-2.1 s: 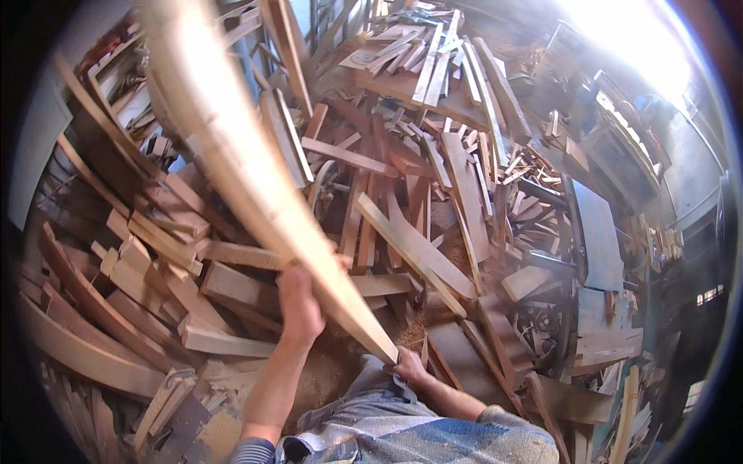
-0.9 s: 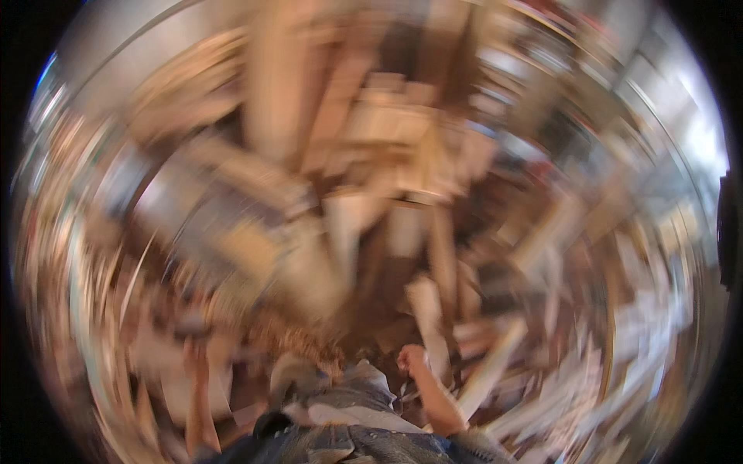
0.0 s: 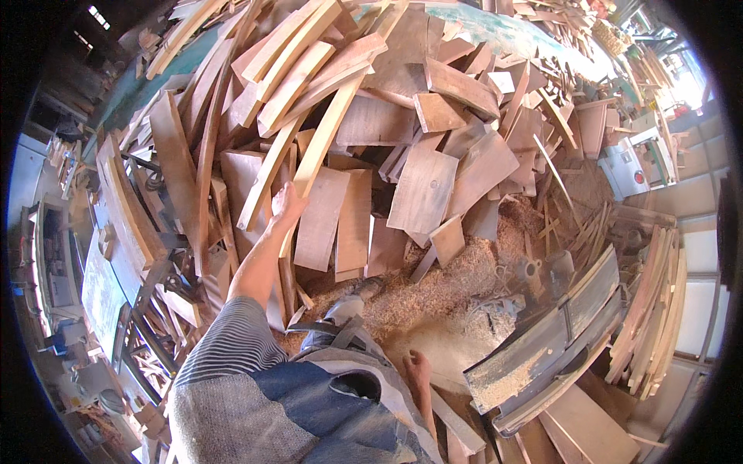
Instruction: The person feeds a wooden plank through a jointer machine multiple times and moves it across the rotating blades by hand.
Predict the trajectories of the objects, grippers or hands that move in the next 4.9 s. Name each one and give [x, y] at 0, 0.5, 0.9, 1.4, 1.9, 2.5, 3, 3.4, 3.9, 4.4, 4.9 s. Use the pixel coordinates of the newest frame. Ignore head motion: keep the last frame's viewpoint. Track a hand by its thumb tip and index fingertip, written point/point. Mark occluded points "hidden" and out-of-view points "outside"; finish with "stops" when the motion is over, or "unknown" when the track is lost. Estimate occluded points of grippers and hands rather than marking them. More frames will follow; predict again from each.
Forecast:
long narrow wooden plank: [337, 107] [413, 198] [418, 251] [451, 267] [489, 379] [480, 404] [533, 360] [547, 347] [577, 333] [597, 299] [580, 353]
left hand: [309, 201]/[292, 184] [425, 301]/[429, 293] [394, 193]/[411, 210] [431, 219]/[451, 247] [490, 343]/[482, 362] [467, 395]/[481, 379] [526, 350]/[537, 336] [553, 333]/[564, 321] [555, 310]/[557, 294] [396, 282]/[388, 265] [500, 351]/[500, 335]
right hand: [405, 358]/[411, 352] [434, 325]/[418, 325] [414, 420]/[420, 411] [385, 444]/[402, 439] [321, 450]/[332, 453] [335, 442]/[342, 442] [408, 407]/[426, 411] [449, 392]/[476, 384] [503, 367]/[528, 356] [555, 330]/[574, 320] [511, 404]/[521, 385]

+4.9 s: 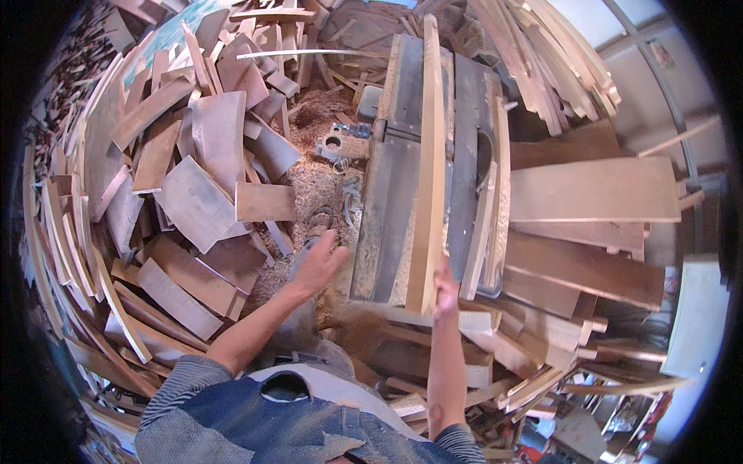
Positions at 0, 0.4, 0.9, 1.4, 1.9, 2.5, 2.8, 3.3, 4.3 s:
long narrow wooden plank: [432, 157] [418, 267] [408, 297] [377, 324] [380, 305] [383, 263] [384, 232] [396, 184] [409, 139]
left hand: [345, 250]/[336, 235] [412, 249]/[404, 253] [420, 269]/[414, 269] [384, 344]/[373, 331] [403, 299]/[395, 274] [400, 251]/[396, 228] [402, 218]/[398, 195] [407, 159]/[404, 139] [431, 85]/[425, 72]
right hand: [434, 279]/[430, 247] [402, 428]/[386, 407] [366, 442]/[365, 424] [346, 429]/[358, 420] [352, 425]/[366, 417] [351, 409]/[364, 399] [349, 392]/[365, 379] [355, 334]/[383, 311] [392, 205]/[411, 172]

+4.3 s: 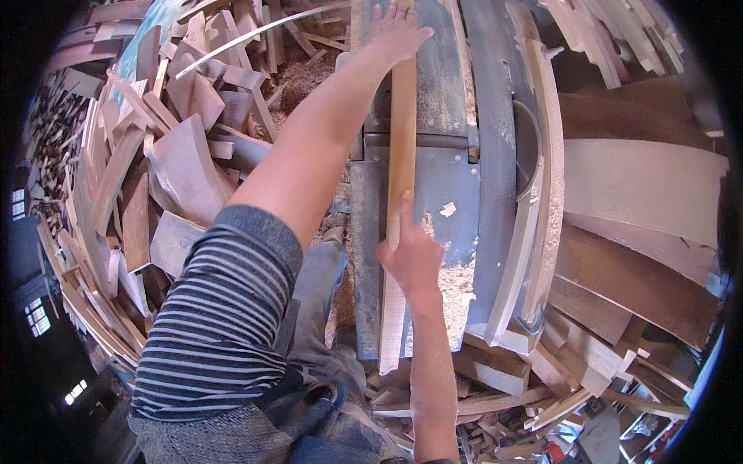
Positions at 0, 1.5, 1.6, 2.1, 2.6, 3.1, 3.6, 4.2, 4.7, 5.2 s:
long narrow wooden plank: [403, 133] [411, 44] [408, 36] [402, 10] [400, 214] [407, 294] [437, 304] [428, 304] [428, 284] [444, 313]
short grey-brown wooden guide bar: [520, 253] [520, 253] [520, 253] [520, 253] [513, 248] [506, 270] [521, 267] [502, 327] [528, 262] [533, 264]
left hand: [422, 35]/[408, 17] [423, 73]/[416, 45] [423, 62]/[415, 35] [404, 43]/[401, 21] [375, 300]/[376, 258] [396, 360]/[399, 349] [432, 361]/[427, 355] [428, 364]/[424, 359] [431, 357]/[432, 356] [434, 304]/[442, 299]
right hand: [390, 245]/[411, 193] [436, 302]/[447, 290] [437, 314]/[447, 303] [432, 310]/[442, 301] [494, 328]/[509, 328] [498, 339]/[488, 338] [507, 338]/[512, 339] [476, 384]/[483, 387] [486, 337]/[500, 330] [440, 412]/[439, 406]

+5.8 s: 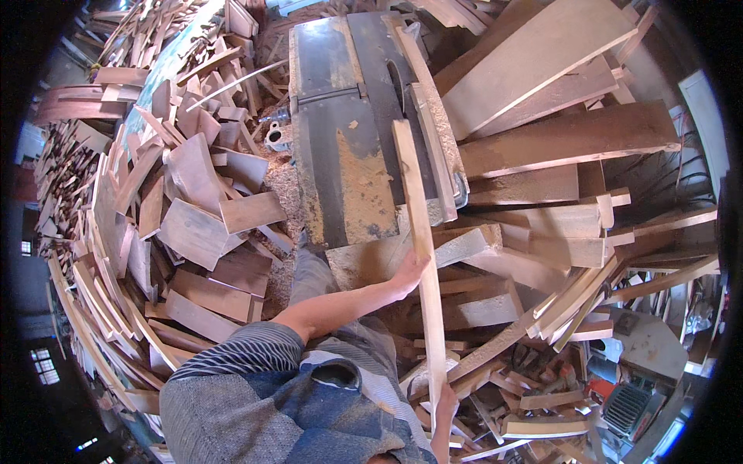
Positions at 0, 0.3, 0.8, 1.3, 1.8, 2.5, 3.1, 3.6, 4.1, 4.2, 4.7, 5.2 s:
long narrow wooden plank: [428, 273] [439, 276] [446, 259] [443, 237] [443, 229] [442, 217] [444, 216] [445, 212] [445, 206] [444, 203] [442, 193] [439, 186]
left hand: [429, 256]/[425, 249] [426, 223]/[420, 210] [439, 212]/[436, 204] [432, 184]/[426, 177] [431, 175]/[425, 167] [428, 162]/[422, 155] [434, 179]/[430, 174] [439, 195]/[434, 187] [437, 186]/[431, 179] [436, 185]/[431, 178] [434, 176]/[429, 168] [431, 164]/[425, 157]
right hand: [444, 385]/[441, 385] [455, 384]/[453, 384] [468, 373]/[466, 375] [465, 353]/[462, 355] [467, 344]/[463, 349] [468, 332]/[464, 338] [470, 326]/[464, 331] [469, 314]/[465, 321] [470, 308]/[465, 315] [469, 306]/[465, 314] [469, 297]/[464, 309] [468, 285]/[462, 297]

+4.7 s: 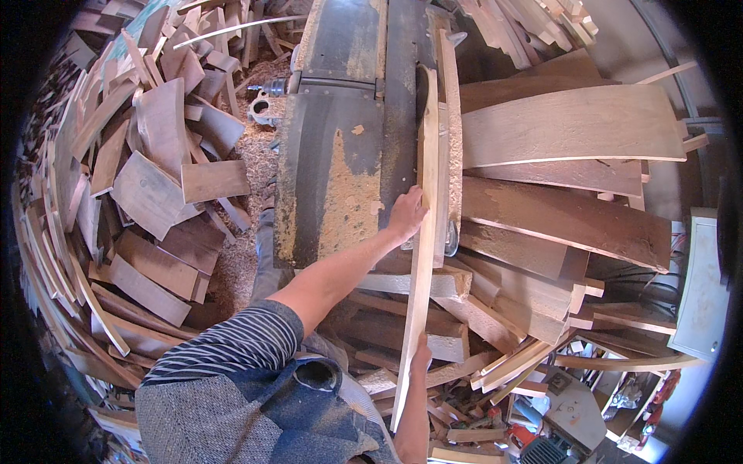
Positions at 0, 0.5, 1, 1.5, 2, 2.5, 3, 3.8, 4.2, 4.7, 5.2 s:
long narrow wooden plank: [427, 226] [426, 219] [427, 212] [430, 201] [429, 189] [432, 188] [426, 182] [428, 169] [430, 161] [429, 150] [430, 145]
left hand: [427, 210]/[423, 199] [427, 196]/[423, 186] [425, 244]/[422, 226] [426, 225]/[425, 211] [427, 207]/[424, 195] [427, 201]/[424, 191] [425, 192]/[422, 182] [426, 223]/[423, 215] [426, 207]/[422, 202] [428, 187]/[424, 181] [426, 229]/[423, 216]
right hand: [423, 333]/[414, 339] [426, 324]/[415, 329] [427, 308]/[418, 314] [429, 291]/[419, 302] [430, 276]/[422, 289] [419, 322]/[417, 322] [414, 363]/[406, 366] [419, 342]/[413, 343] [422, 330]/[413, 337] [424, 313]/[416, 319] [426, 293]/[418, 303]

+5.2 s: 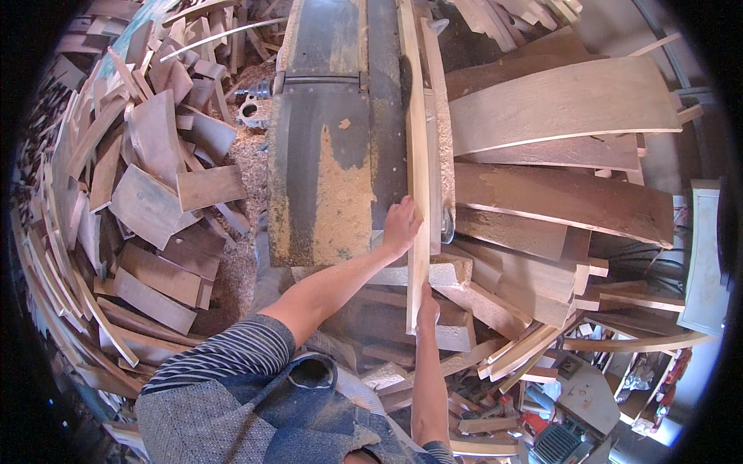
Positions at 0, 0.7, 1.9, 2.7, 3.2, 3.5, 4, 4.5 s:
long narrow wooden plank: [419, 133] [417, 121] [416, 117] [418, 140] [418, 138] [419, 118] [416, 107] [416, 97]
left hand: [420, 218]/[416, 205] [420, 191]/[416, 180] [420, 184]/[415, 173] [421, 221]/[417, 202] [422, 212]/[418, 193] [421, 207]/[418, 193] [422, 197]/[416, 184] [421, 188]/[416, 178]
right hand: [427, 283]/[420, 294] [427, 255]/[419, 271] [421, 300]/[409, 312] [421, 281]/[410, 294] [421, 272]/[410, 285] [422, 266]/[411, 280] [421, 260]/[410, 272] [422, 249]/[413, 263]

